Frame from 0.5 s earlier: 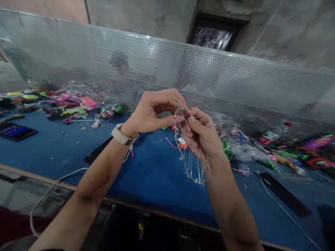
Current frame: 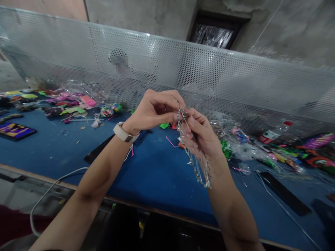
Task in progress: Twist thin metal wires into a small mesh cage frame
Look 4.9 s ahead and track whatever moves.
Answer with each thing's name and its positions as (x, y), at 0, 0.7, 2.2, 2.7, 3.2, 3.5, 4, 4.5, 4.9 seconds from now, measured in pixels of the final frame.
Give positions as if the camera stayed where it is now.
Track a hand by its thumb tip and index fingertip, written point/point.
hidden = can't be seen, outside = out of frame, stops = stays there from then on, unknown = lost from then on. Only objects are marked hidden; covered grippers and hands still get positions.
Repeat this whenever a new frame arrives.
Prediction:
round wire mesh frame: (194, 148) (185, 148) (185, 135) (185, 138) (162, 165) (159, 169) (159, 172) (160, 168) (164, 166)
left hand: (185, 122)/(181, 118) (184, 121)/(177, 118) (195, 117)/(195, 125) (195, 120)/(193, 127) (170, 149)/(167, 155) (170, 157)/(167, 159) (171, 158)/(167, 160) (172, 154)/(167, 155) (173, 152)/(167, 147)

